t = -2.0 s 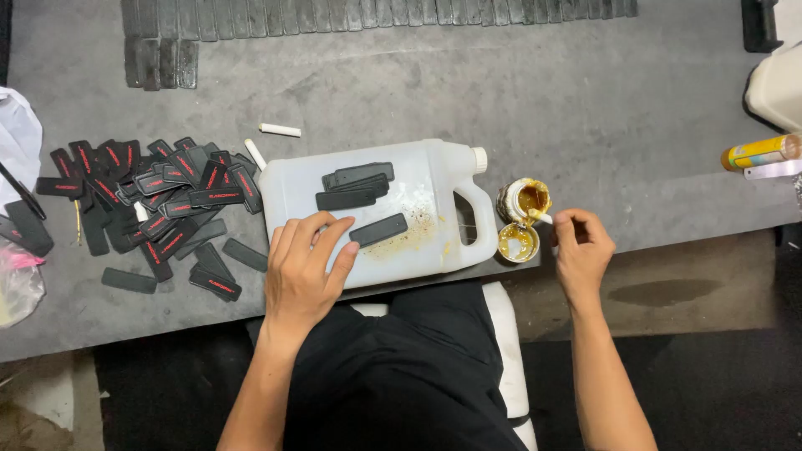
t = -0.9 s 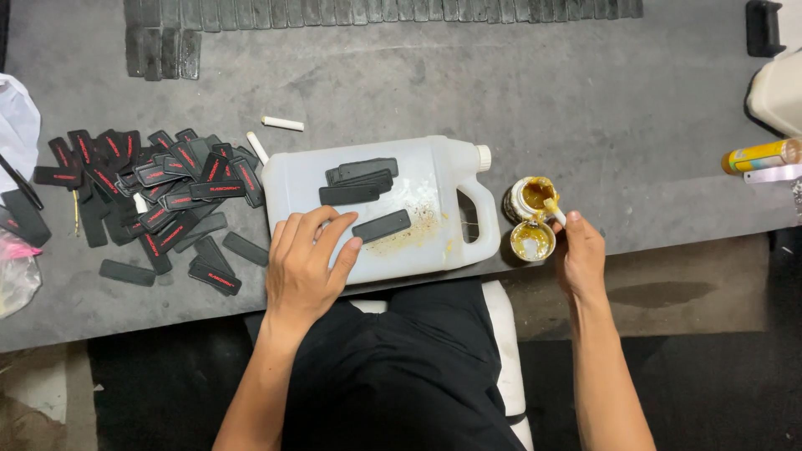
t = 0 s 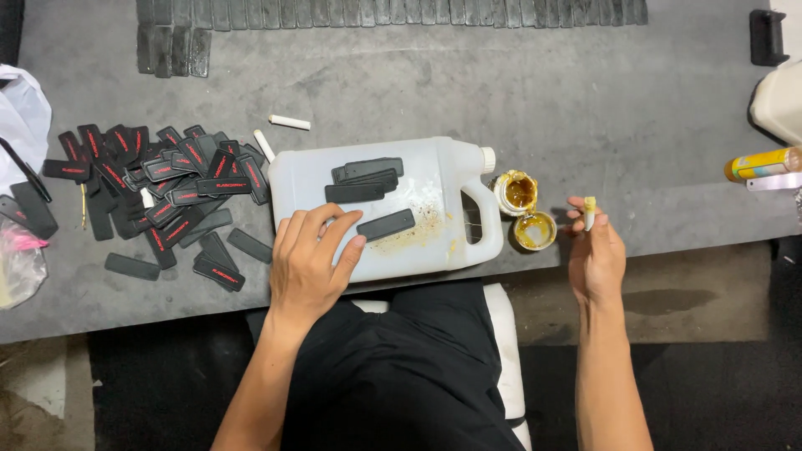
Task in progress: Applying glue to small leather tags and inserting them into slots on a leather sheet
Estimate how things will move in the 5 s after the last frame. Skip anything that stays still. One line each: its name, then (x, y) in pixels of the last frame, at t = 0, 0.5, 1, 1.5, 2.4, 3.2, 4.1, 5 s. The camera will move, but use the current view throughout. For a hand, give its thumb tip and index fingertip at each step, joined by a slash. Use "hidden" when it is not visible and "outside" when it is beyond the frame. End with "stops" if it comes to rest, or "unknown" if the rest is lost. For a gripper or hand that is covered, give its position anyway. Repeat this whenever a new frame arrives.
white glue applicator stick: (589, 213) (587, 205) (524, 193) (534, 214) (394, 227) (382, 223) (406, 216) (358, 244)
left hand: (364, 235)/(358, 214) (362, 236)/(358, 214) (363, 235)/(359, 214) (358, 236)/(354, 212) (352, 245)/(343, 230) (300, 234)/(323, 204) (305, 238)/(327, 206) (300, 241)/(323, 203)
right hand: (604, 215)/(576, 201) (595, 213)/(605, 201) (525, 195)/(528, 188) (544, 213)/(545, 210) (402, 228)/(398, 223) (387, 224)/(384, 221) (416, 216)/(406, 215) (362, 248)/(360, 246)

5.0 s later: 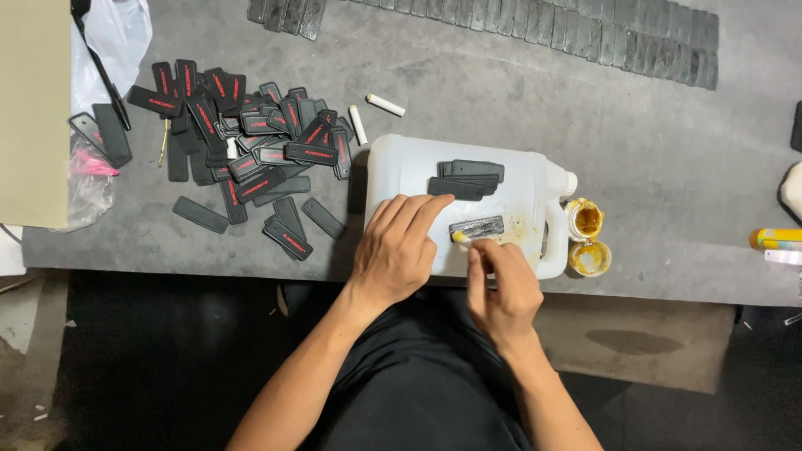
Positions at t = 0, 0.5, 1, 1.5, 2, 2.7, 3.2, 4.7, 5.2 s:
white glue applicator stick: (467, 242) (478, 224) (482, 241) (519, 230) (522, 235) (482, 233) (482, 240) (562, 243) (563, 244)
left hand: (419, 228)/(454, 197) (418, 230)/(451, 197) (417, 231)/(452, 197) (419, 231)/(453, 197) (419, 231)/(455, 197) (419, 231)/(455, 197) (418, 231)/(453, 197) (454, 245)/(455, 230) (461, 243)/(469, 230)
right hand: (472, 246)/(469, 244) (487, 233)/(479, 230) (489, 248)/(482, 246) (532, 232)/(526, 229) (530, 233)/(525, 232) (491, 238)/(486, 235) (495, 239)/(492, 237) (580, 250)/(580, 242) (581, 248)/(581, 243)

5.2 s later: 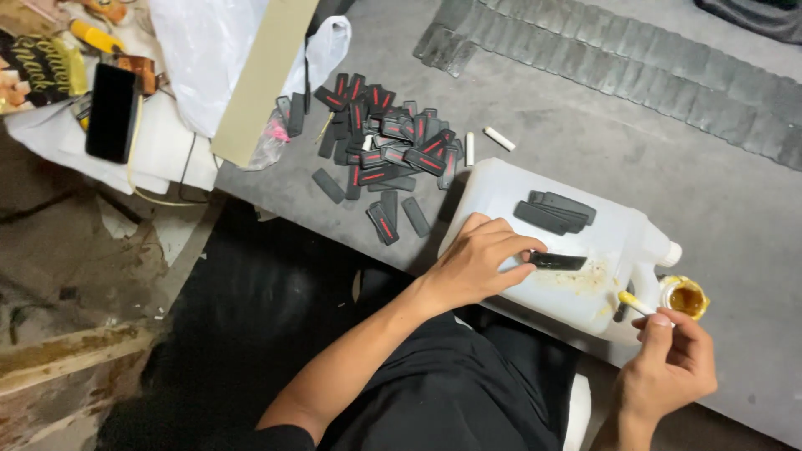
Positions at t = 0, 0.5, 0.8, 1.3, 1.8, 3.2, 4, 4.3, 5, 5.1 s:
white glue applicator stick: (643, 307) (653, 307) (668, 293) (687, 235) (683, 215) (575, 80) (485, 87) (481, 76) (462, 94) (463, 90)
black leather tag: (556, 261) (522, 167) (492, 87) (478, 66) (476, 65) (479, 37) (470, 72) (468, 68) (467, 63) (469, 58)
left hand: (531, 264)/(541, 252) (496, 189)/(497, 166) (482, 109)/(477, 94) (472, 94)/(464, 76) (468, 98)/(460, 75) (466, 146)/(469, 146) (409, 205)/(415, 195) (392, 196)/(397, 186) (385, 200)/(389, 189) (383, 198)/(389, 187)
right hand: (663, 317)/(665, 312) (675, 316)/(678, 313) (694, 304)/(694, 300) (715, 240)/(715, 238) (710, 218)/(710, 216) (580, 80)/(582, 74) (487, 94)/(490, 91) (488, 80)/(485, 78) (466, 103)/(476, 100) (466, 99)/(471, 96)

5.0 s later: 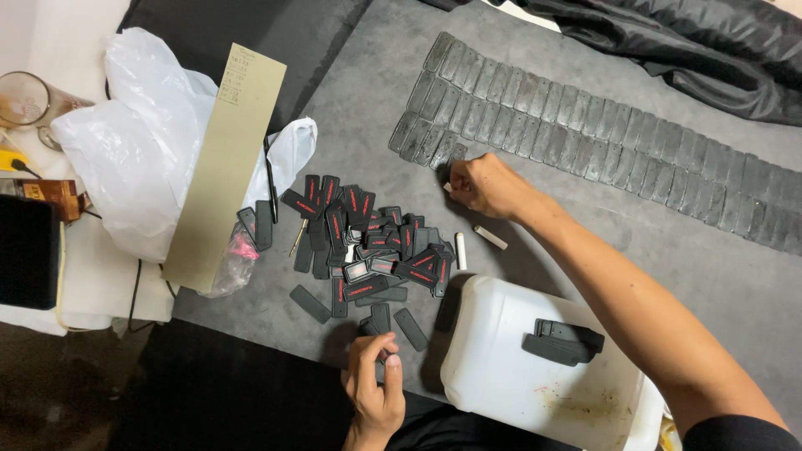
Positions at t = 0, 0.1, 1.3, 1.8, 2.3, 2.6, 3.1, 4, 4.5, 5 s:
white glue applicator stick: (449, 187) (449, 183) (586, 276) outside (713, 408) (724, 417) outside (610, 425) (579, 412) (590, 407)
black leather tag: (550, 351) (550, 351) (550, 351) (555, 356) (582, 392) stops
left hand: (389, 358)/(391, 337) (388, 359)/(391, 338) (491, 378)/(490, 355) (545, 366)/(549, 358) (574, 408)/(574, 399) (581, 425)/(580, 403) (571, 418)/(574, 390) (568, 419)/(563, 406) (549, 401)/(562, 397) (535, 394)/(560, 392)
right hand: (453, 196)/(464, 194) (453, 193)/(458, 190) (586, 276)/(593, 251) outside (712, 407)/(725, 406) (729, 416)/(740, 418) outside (623, 432)/(618, 425) (587, 425)/(577, 419) (608, 424)/(594, 412)

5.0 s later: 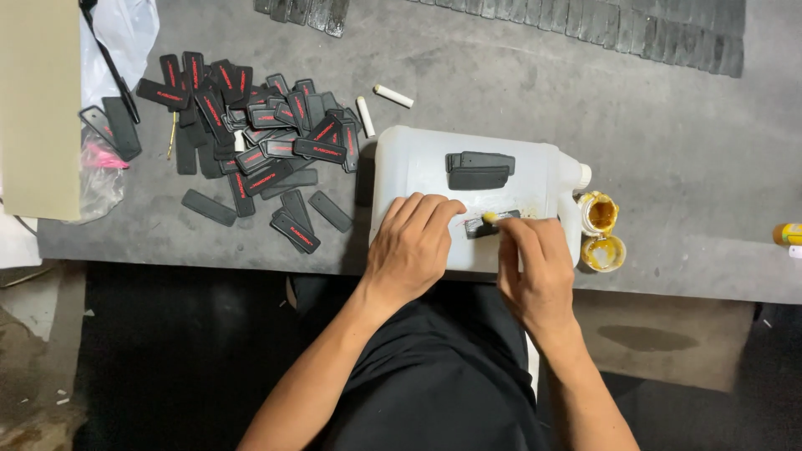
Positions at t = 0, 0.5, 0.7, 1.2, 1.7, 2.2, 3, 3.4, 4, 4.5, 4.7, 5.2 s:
white glue applicator stick: (495, 219) (489, 237) (474, 241) (514, 230) (497, 243) (514, 233) (508, 220) (537, 213) (515, 240) (530, 231) (478, 250) (504, 259)
left hand: (439, 217)/(462, 209) (435, 218)/(462, 208) (435, 217)/(461, 208) (437, 217)/(463, 209) (439, 217)/(463, 211) (440, 218)/(465, 209) (444, 221)/(466, 208) (443, 220)/(465, 208) (443, 222)/(464, 208) (443, 223)/(465, 209) (444, 223)/(465, 209) (460, 229)/(470, 217)
right hand: (514, 231)/(498, 221) (502, 246)/(492, 239) (486, 253)/(474, 245) (526, 241)/(518, 232) (500, 250)/(496, 243) (519, 245)/(514, 240) (521, 231)/(510, 223) (550, 217)/(543, 212) (520, 255)/(509, 255) (531, 241)/(525, 236) (480, 264)/(474, 261) (507, 270)/(503, 264)

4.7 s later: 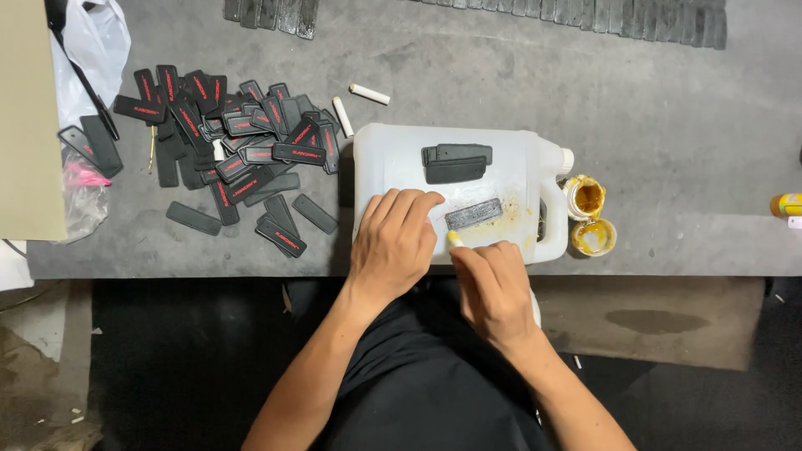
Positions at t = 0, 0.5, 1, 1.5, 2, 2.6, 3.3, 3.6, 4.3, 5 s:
white glue applicator stick: (457, 242) (483, 248) (566, 248) (552, 243) (552, 129) (385, 31) (350, 26) (346, 22) (348, 21) (534, 116)
black leather tag: (474, 214) (474, 214) (475, 218) (401, 99) (340, 31) (332, 15) (329, 20) (326, 14) (321, 7) outside
left hand: (420, 216)/(441, 200) (437, 222)/(446, 209) (460, 236)/(461, 221) (387, 131)/(379, 114) (354, 63)/(335, 40) (337, 49)/(319, 39) (323, 69)/(324, 45) (322, 68)/(319, 36) (319, 69)/(314, 45) (390, 188)/(399, 174)
right hand: (460, 256)/(454, 253) (487, 260)/(483, 253) (575, 260)/(571, 256) (571, 245)/(565, 235) (572, 122)/(559, 120) (371, 39)/(386, 27) (360, 39)/(359, 26) (356, 36)/(353, 23) (361, 33)/(354, 15) (536, 120)/(545, 95)

